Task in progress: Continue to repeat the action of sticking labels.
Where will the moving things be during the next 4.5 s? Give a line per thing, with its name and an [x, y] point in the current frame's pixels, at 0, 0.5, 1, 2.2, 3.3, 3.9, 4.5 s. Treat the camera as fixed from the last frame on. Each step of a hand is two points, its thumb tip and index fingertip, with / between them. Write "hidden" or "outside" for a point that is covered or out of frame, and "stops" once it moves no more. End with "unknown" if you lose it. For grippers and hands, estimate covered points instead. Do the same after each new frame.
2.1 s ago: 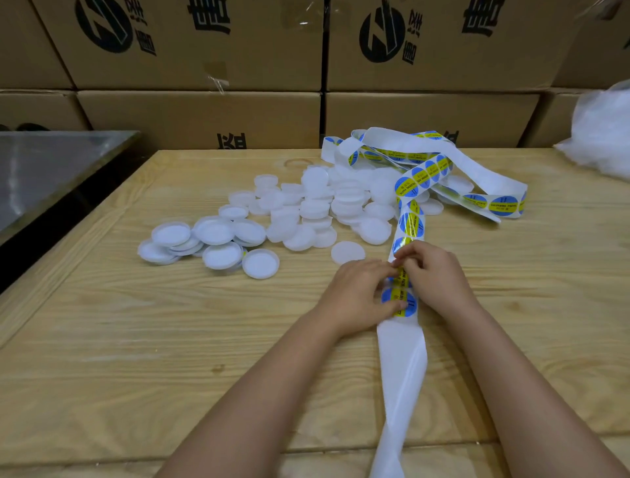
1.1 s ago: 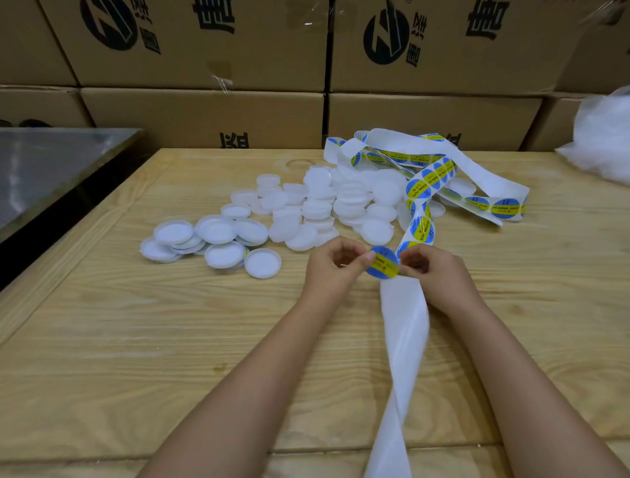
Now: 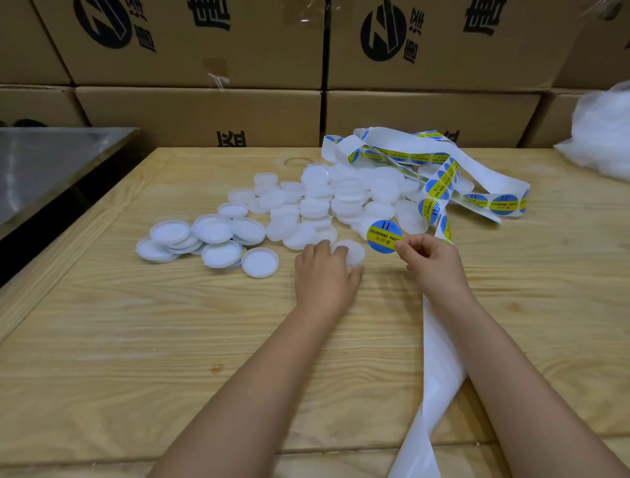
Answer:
round blue and yellow label: [384, 237] [392, 206] [397, 195] [372, 258] [372, 257] [365, 246] [366, 257]
white plastic disc: [348, 253] [366, 247] [365, 247] [371, 260] [371, 258] [364, 249] [365, 258]
left hand: [357, 261]/[341, 243] [377, 263]/[359, 231] [346, 241]/[357, 236] [358, 246]/[366, 246] [357, 244]/[368, 245] [344, 235]/[353, 242] [350, 243]/[358, 250]
right hand: [395, 242]/[394, 247] [380, 247]/[393, 219] [386, 238]/[399, 211] [379, 253]/[385, 263] [381, 237]/[392, 249] [352, 253]/[376, 240] [375, 237]/[387, 253]

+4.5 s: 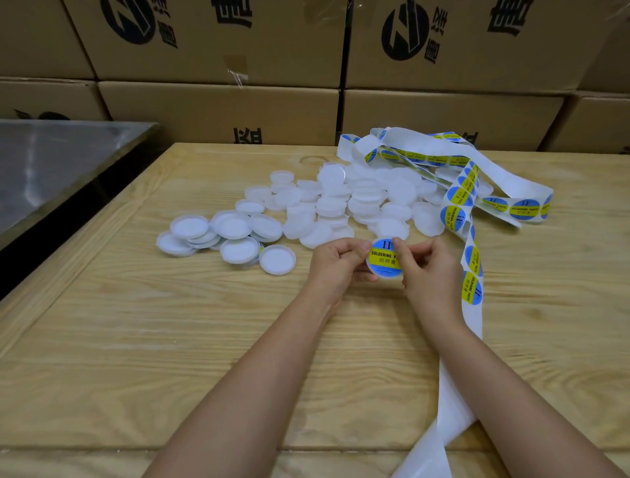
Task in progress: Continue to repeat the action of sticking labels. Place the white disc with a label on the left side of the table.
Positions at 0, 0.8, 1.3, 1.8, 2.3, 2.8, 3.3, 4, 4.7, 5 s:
long white backing strip of labels: [470, 231] [466, 226] [466, 234] [440, 233] [424, 233] [423, 234] [427, 233] [421, 224] stops
round blue and yellow label: [385, 257] [267, 199] hidden hidden hidden hidden hidden hidden hidden hidden
white plastic disc: [385, 258] [264, 199] [244, 211] [224, 223] stops
round blue and yellow label: [471, 288] [468, 286] [466, 285] [437, 293] [414, 300] [407, 293] [407, 277] [388, 244] [384, 238] [380, 240]
round blue and yellow label: [472, 259] hidden hidden [437, 266] [418, 276] hidden hidden hidden hidden hidden
left hand: [369, 243]/[377, 250] [253, 192]/[259, 189] [230, 223]/[227, 217] [317, 228]/[323, 218] [424, 306]/[420, 274] [413, 298]/[415, 269] [399, 267]/[395, 266] [372, 246]/[371, 242] [322, 244]/[318, 215] [318, 232]/[318, 220]
right hand: [395, 238]/[406, 254] [447, 229]/[458, 227] [472, 256]/[456, 254] [435, 280]/[425, 259] [424, 272]/[411, 254] [422, 260]/[403, 256] [422, 258]/[409, 255] [398, 246]/[400, 251] [396, 246]/[395, 251] [391, 248]/[392, 253]

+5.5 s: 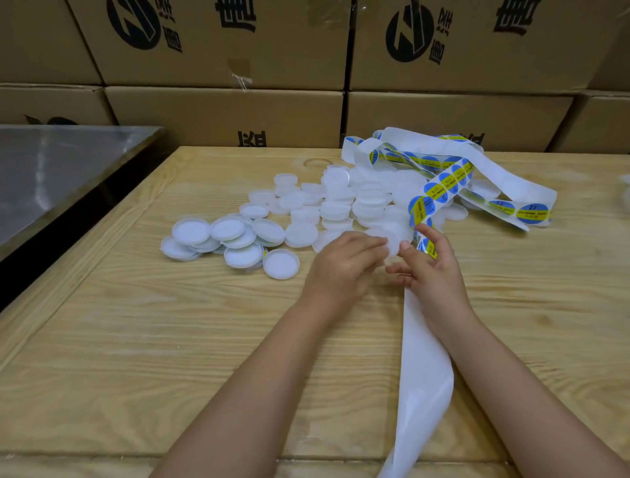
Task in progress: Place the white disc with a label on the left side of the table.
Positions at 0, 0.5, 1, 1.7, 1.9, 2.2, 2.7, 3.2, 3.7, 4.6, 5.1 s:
round blue and yellow label: [417, 211] [412, 209] [414, 212] [402, 217] [407, 217] [417, 220] [399, 235] [382, 254] [381, 256] [393, 263] [381, 249]
white plastic disc: [384, 243] [381, 255] [373, 239] [368, 273] [372, 265] [381, 250] [378, 254] [380, 256] [380, 258] [394, 265] [380, 250]
left hand: [374, 254]/[381, 247] [363, 243]/[365, 237] [356, 245]/[357, 238] [372, 251]/[371, 231] [365, 239]/[369, 234] [364, 245]/[378, 243] [363, 239]/[375, 247] [367, 240]/[378, 252] [368, 241]/[379, 254] [380, 251]/[389, 258] [360, 231]/[376, 247]
right hand: [400, 242]/[414, 223] [391, 255]/[408, 223] [387, 258]/[408, 225] [385, 261]/[400, 229] [389, 260]/[405, 228] [400, 252]/[417, 229] [411, 238]/[409, 245] [395, 253]/[395, 262] [394, 255]/[398, 262] [400, 238]/[410, 263] [374, 254]/[392, 253]

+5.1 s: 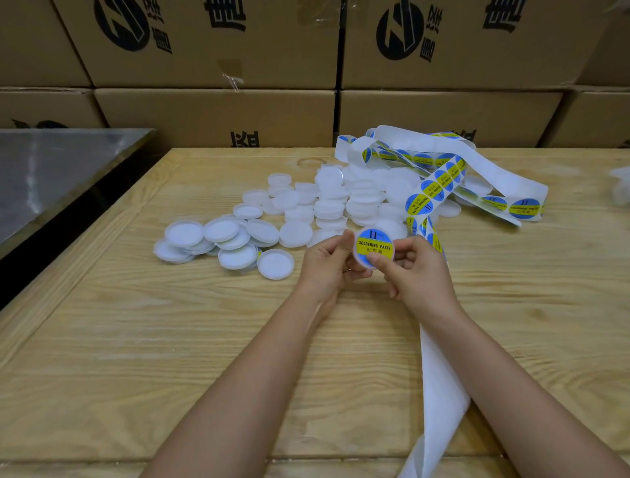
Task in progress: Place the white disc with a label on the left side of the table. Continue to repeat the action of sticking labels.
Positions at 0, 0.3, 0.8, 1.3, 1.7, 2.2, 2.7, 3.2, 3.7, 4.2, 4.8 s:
long white backing strip of labels: [422, 229] [422, 229] [422, 229] [426, 235] [419, 233] [415, 233] [425, 230] [427, 229] [442, 226] stops
white plastic disc: [373, 248] [372, 253] [328, 242] [290, 232] [262, 225] stops
round blue and yellow label: hidden hidden [441, 273] [431, 279] [411, 280] [396, 275] [384, 241] [386, 240] [410, 226] [421, 203] [418, 207]
white plastic disc: [322, 240] [322, 240] [322, 240] [322, 240] [322, 240] [322, 240] [322, 240] [322, 240] [323, 242] [360, 232] [384, 247]
round blue and yellow label: hidden hidden [437, 244] [430, 246] [422, 254] [405, 258] [424, 255] [426, 251] [429, 247] hidden hidden
left hand: [353, 230]/[369, 245] [355, 232]/[369, 248] [256, 218]/[251, 231] [263, 223]/[264, 217] [415, 288]/[411, 254] [399, 276]/[394, 261] [370, 246]/[371, 239] [373, 249]/[372, 240] [326, 247]/[319, 236] [342, 231]/[346, 236] [377, 242]/[388, 248]
right hand: [368, 253]/[386, 251] [391, 242]/[391, 257] [450, 235]/[445, 229] [430, 258]/[436, 238] [409, 263]/[410, 244] [408, 257]/[396, 253] [420, 257]/[415, 247] [398, 243]/[400, 244] [423, 233]/[425, 236] [418, 230]/[424, 215] [398, 242]/[419, 221]

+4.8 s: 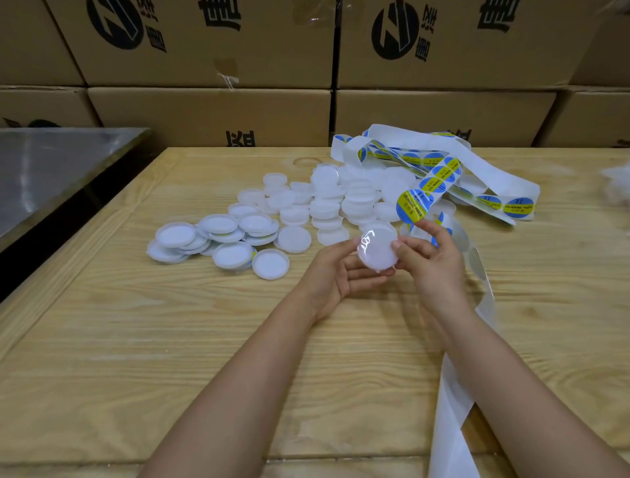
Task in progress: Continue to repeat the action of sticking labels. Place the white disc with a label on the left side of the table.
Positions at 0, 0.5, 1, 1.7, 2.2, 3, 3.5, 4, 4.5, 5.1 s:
long white backing strip of labels: [434, 222] [434, 222] [434, 222] [434, 222] [434, 222] [434, 222] [434, 222] [434, 222] [435, 239] [424, 235]
round blue and yellow label: [412, 206] [391, 233] [375, 249] [376, 254] [373, 249] [382, 246] [379, 252] hidden hidden hidden
white plastic disc: [378, 246] [369, 247] [373, 251] [375, 255] [372, 251] [380, 248] [379, 253] [245, 201] [246, 211] [246, 223]
left hand: [372, 242]/[383, 247] [355, 241]/[369, 245] [357, 242]/[376, 249] [361, 245]/[378, 255] [359, 243]/[377, 252] [365, 239]/[380, 257] [358, 243]/[375, 253] [237, 228]/[243, 230] [280, 221]/[285, 212] [375, 248]/[375, 239]
right hand: [393, 241]/[414, 220] [405, 227]/[403, 238] [389, 241]/[389, 257] [386, 246]/[393, 259] [385, 252]/[410, 243] [367, 246]/[385, 240] [398, 234]/[399, 255] [451, 235]/[464, 215] [486, 246]/[477, 226] [391, 273]/[379, 262]

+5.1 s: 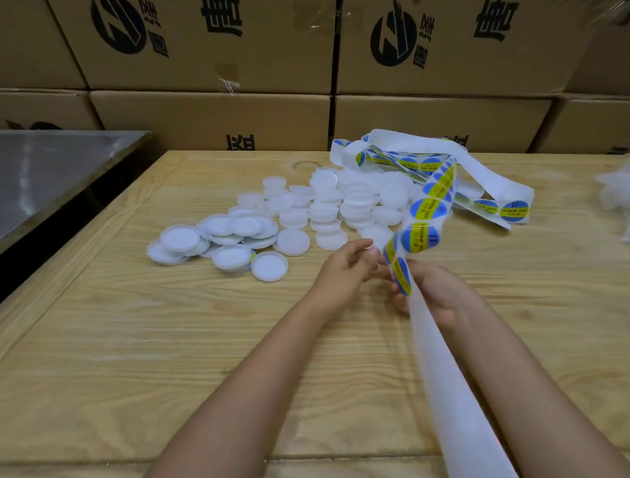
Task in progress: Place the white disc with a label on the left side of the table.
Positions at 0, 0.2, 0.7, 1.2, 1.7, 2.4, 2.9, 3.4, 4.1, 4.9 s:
long white backing strip of labels: [419, 238] [433, 251] [398, 237] [408, 228] [422, 231] [441, 239] [439, 228] stops
round blue and yellow label: [401, 276] [399, 282] [374, 272] [379, 267] [379, 270] [356, 235] [380, 243] [386, 230] [386, 214] [369, 254]
white plastic disc: [331, 239] [331, 239] [331, 239] [331, 239] [331, 239] [331, 239] [331, 239] [339, 252] [366, 250] [366, 256]
left hand: [373, 251]/[373, 242] [382, 256]/[379, 245] [366, 248]/[368, 246] [377, 261]/[373, 238] [373, 262]/[373, 248] [347, 241]/[342, 241] [341, 239]/[334, 219] [331, 253]/[335, 256] [344, 243]/[356, 243] [350, 242]/[361, 254]
right hand: [388, 276]/[377, 264] [382, 268]/[372, 279] [391, 258]/[392, 248] [384, 270]/[379, 242] [391, 255]/[381, 251] [399, 265]/[391, 262] [395, 245]/[395, 249] [403, 240]/[402, 237] [380, 256]/[390, 226] [383, 248]/[381, 261]

